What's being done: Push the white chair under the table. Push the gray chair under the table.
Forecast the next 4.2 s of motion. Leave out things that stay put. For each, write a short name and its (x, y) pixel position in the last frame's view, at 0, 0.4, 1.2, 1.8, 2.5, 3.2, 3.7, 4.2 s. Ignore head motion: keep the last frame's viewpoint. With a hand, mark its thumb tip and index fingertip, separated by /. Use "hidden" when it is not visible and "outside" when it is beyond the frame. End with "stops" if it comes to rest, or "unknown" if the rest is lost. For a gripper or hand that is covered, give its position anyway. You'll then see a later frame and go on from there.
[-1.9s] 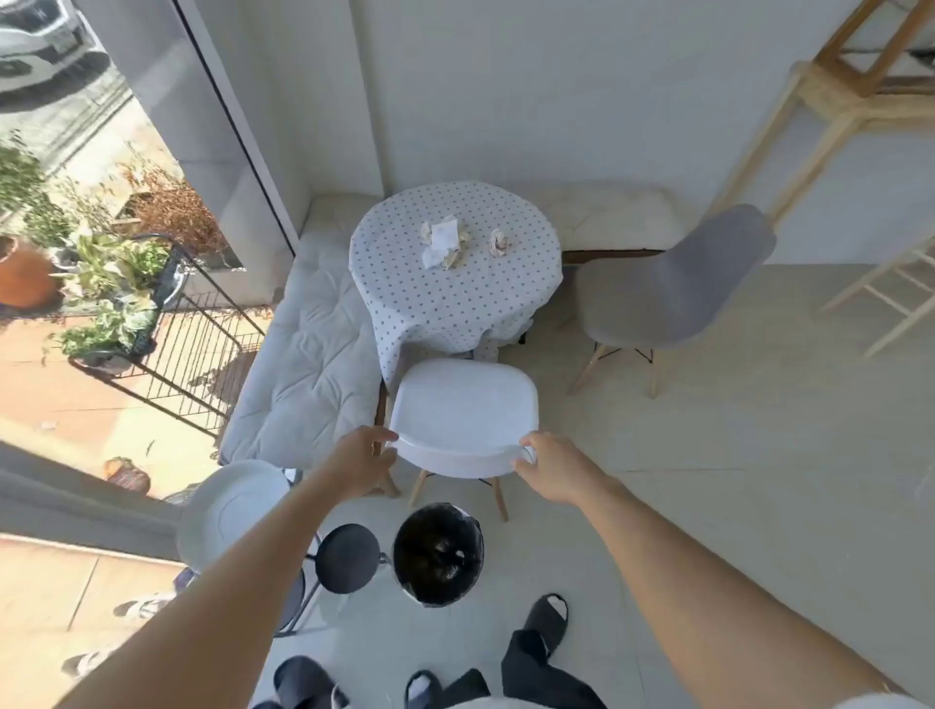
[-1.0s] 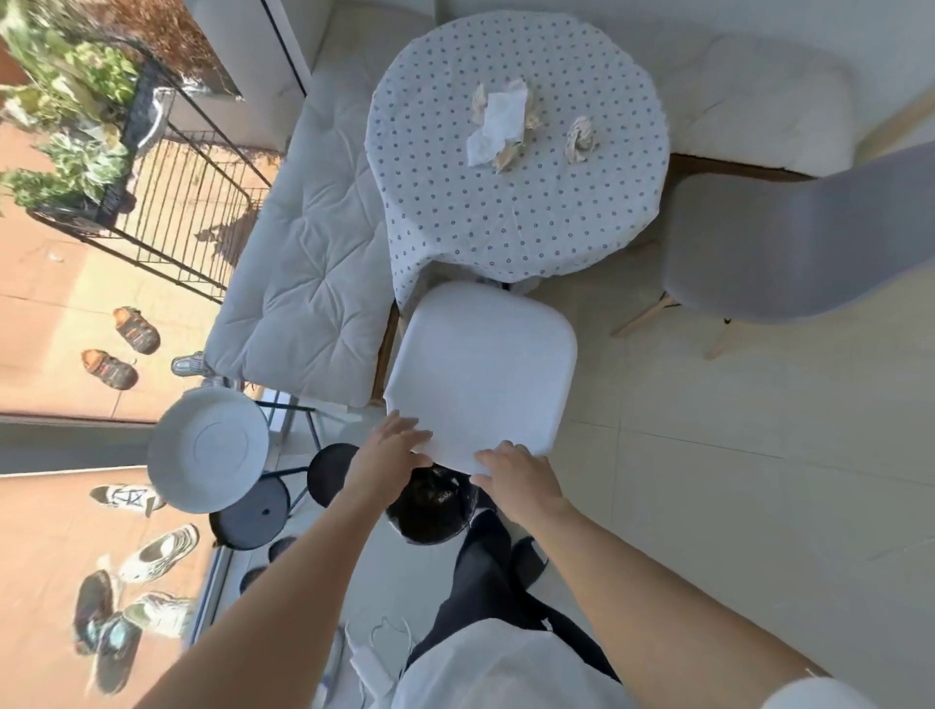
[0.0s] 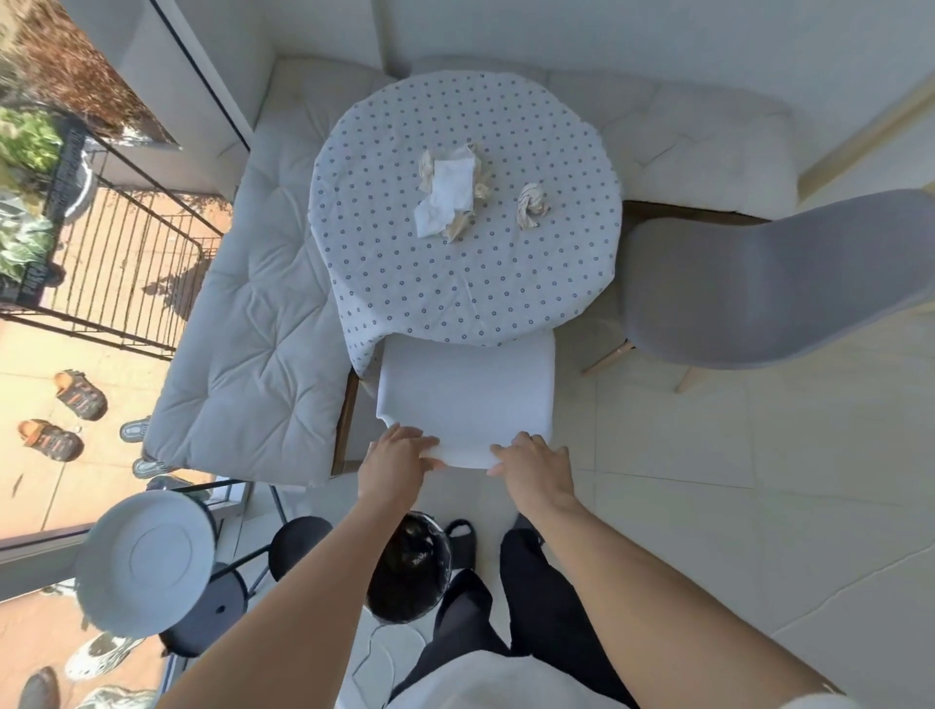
white chair: (467, 398) (453, 382) (449, 391) (450, 396) (469, 398) stops
left hand: (440, 458)/(438, 439) (416, 434)/(411, 411) (410, 432)/(408, 412) (413, 448)/(404, 435) (761, 414)/(750, 398) outside outside (922, 230)/(897, 228)
right hand: (523, 474)/(500, 459) (494, 426)/(478, 420) (479, 437)/(474, 424) (501, 450)/(497, 439) outside/(919, 425) outside outside outside

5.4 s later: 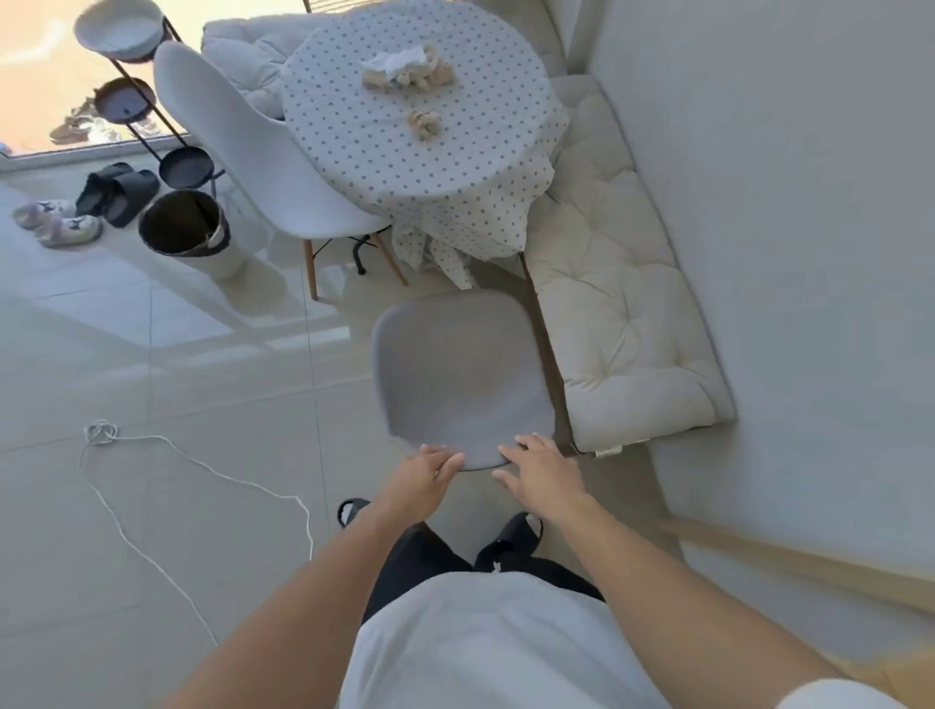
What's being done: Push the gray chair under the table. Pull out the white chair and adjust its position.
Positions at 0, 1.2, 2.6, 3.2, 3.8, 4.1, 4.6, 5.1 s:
gray chair: (465, 383) (464, 348) (458, 306) (444, 311) stops
left hand: (462, 455)/(456, 477) (429, 378)/(439, 372) (433, 304)/(425, 309) (266, 225)/(263, 229) outside outside outside outside
right hand: (497, 468)/(503, 446) (472, 384)/(489, 369) (464, 305)/(478, 303) (372, 194)/(388, 182) (179, 156)/(199, 136) (128, 153)/(151, 133) (137, 87)/(165, 78) (206, 43)/(237, 45)

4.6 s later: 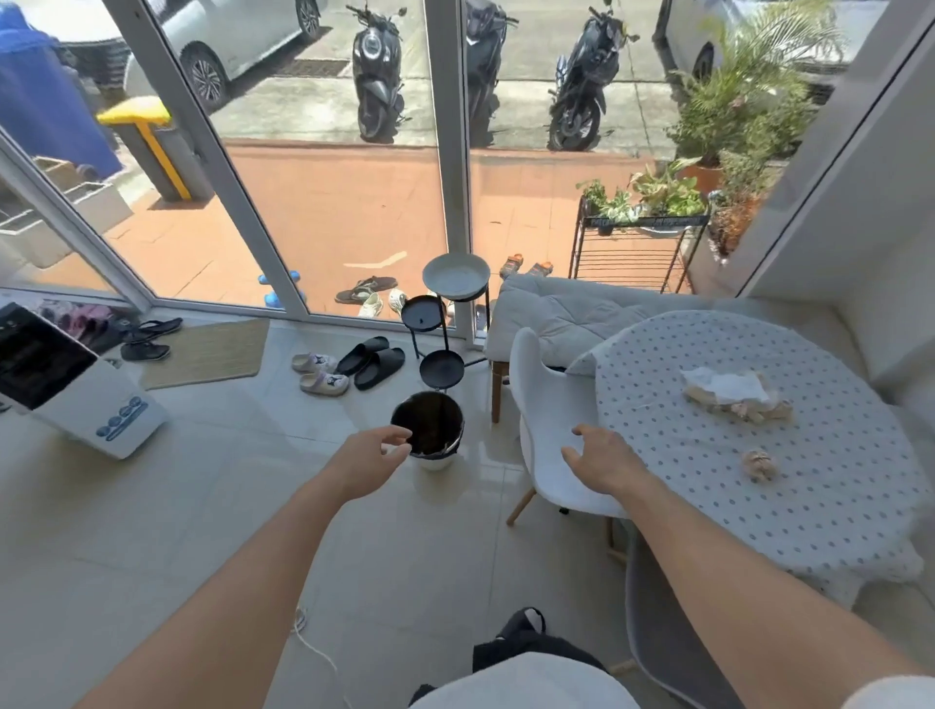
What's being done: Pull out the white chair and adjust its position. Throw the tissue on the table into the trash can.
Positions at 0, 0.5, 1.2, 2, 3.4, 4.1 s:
small white tissue: (703, 380) (703, 380) (703, 380) (703, 380) (725, 357) (562, 280)
crumpled beige tissue ball: (758, 465) (758, 465) (758, 465) (758, 465) (739, 467) (621, 387)
left hand: (407, 446)/(412, 438) (492, 334)/(498, 333) (574, 286)/(580, 292) (681, 323)/(685, 330) (717, 344)/(716, 347) (550, 276)/(550, 276)
right hand: (565, 447)/(578, 429) (613, 395)/(629, 390) (670, 391)/(695, 404) (746, 428)/(766, 448) (750, 443)/(759, 433) (603, 346)/(612, 339)

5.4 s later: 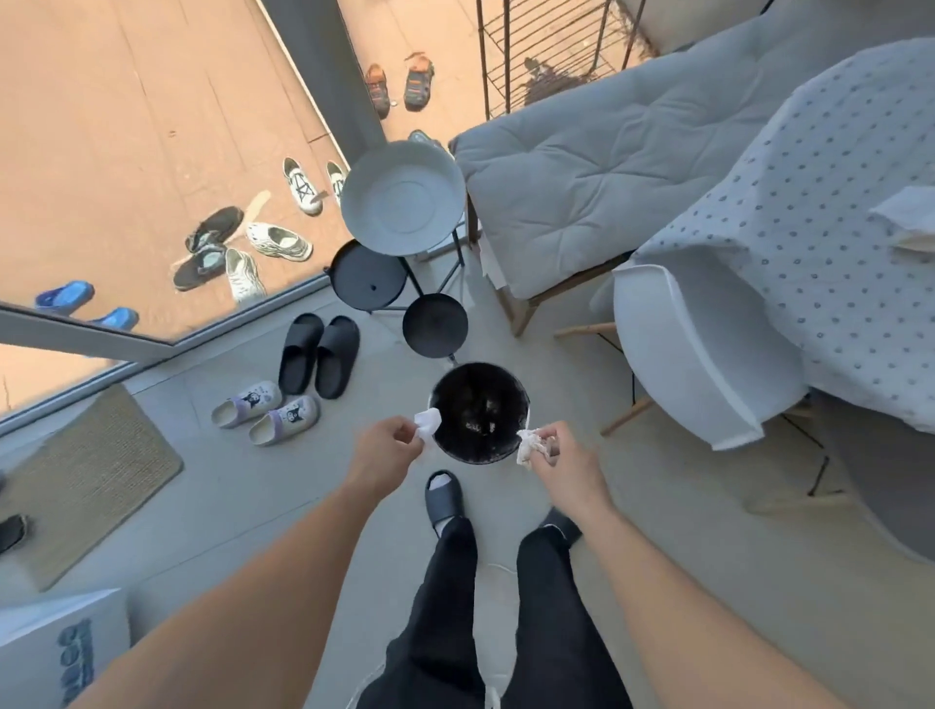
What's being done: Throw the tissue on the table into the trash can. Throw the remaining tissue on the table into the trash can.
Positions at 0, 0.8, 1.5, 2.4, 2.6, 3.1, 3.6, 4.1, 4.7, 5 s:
small white tissue: (427, 424) (450, 397) (471, 417) stops
crumpled beige tissue ball: (532, 446) (500, 404) stops
bunch of white and beige tissues: (912, 216) (912, 216) (912, 216) (912, 216) (912, 216) (912, 216) outside (893, 232) (856, 209) (837, 205)
twisted beige tissue: outside outside outside outside outside outside outside outside (926, 151) (913, 172)
left hand: (419, 440)/(421, 443) (462, 417)/(454, 406) (546, 389)/(546, 377) outside/(928, 141) outside outside (924, 241)/outside (892, 210)/(916, 202) (868, 194)/(882, 188) (844, 192)/(864, 187)
right hand: (530, 453)/(535, 442) (506, 427)/(515, 409) (642, 443)/(645, 407) outside outside outside outside outside outside outside

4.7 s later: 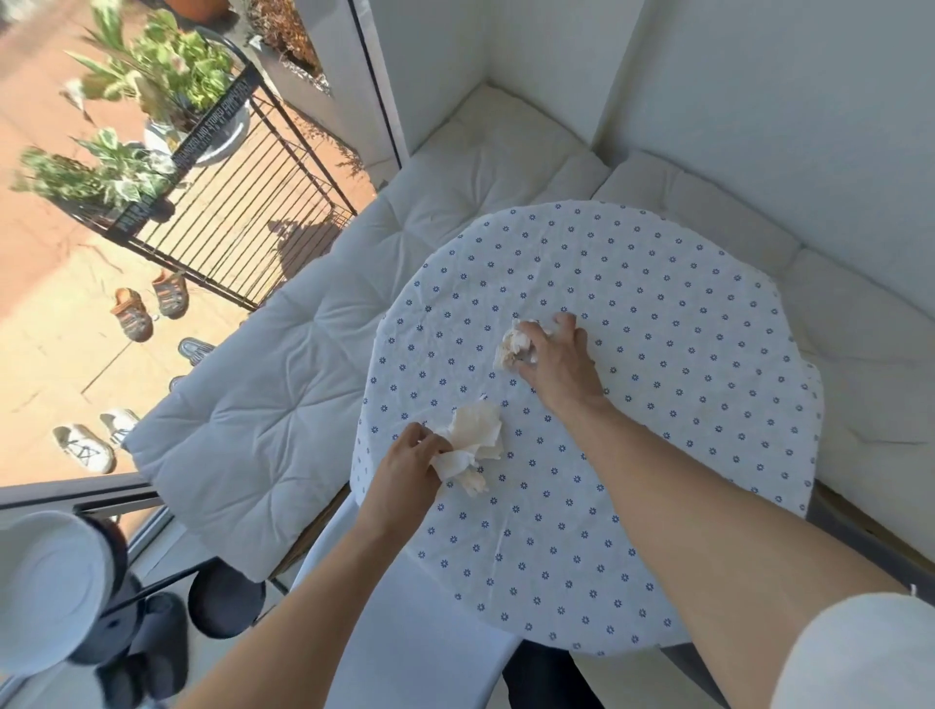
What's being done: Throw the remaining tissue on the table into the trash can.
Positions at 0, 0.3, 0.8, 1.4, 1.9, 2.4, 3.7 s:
bunch of white and beige tissues: (469, 443) (438, 460) (339, 557) outside outside outside outside
twisted beige tissue: (514, 348) (512, 375) (530, 481) outside outside outside outside
left hand: (438, 469)/(449, 457) (403, 491)/(422, 476) (309, 588)/(325, 584) outside outside outside outside
right hand: (518, 367)/(524, 332) (522, 377)/(523, 369) (532, 498)/(539, 488) outside outside outside outside

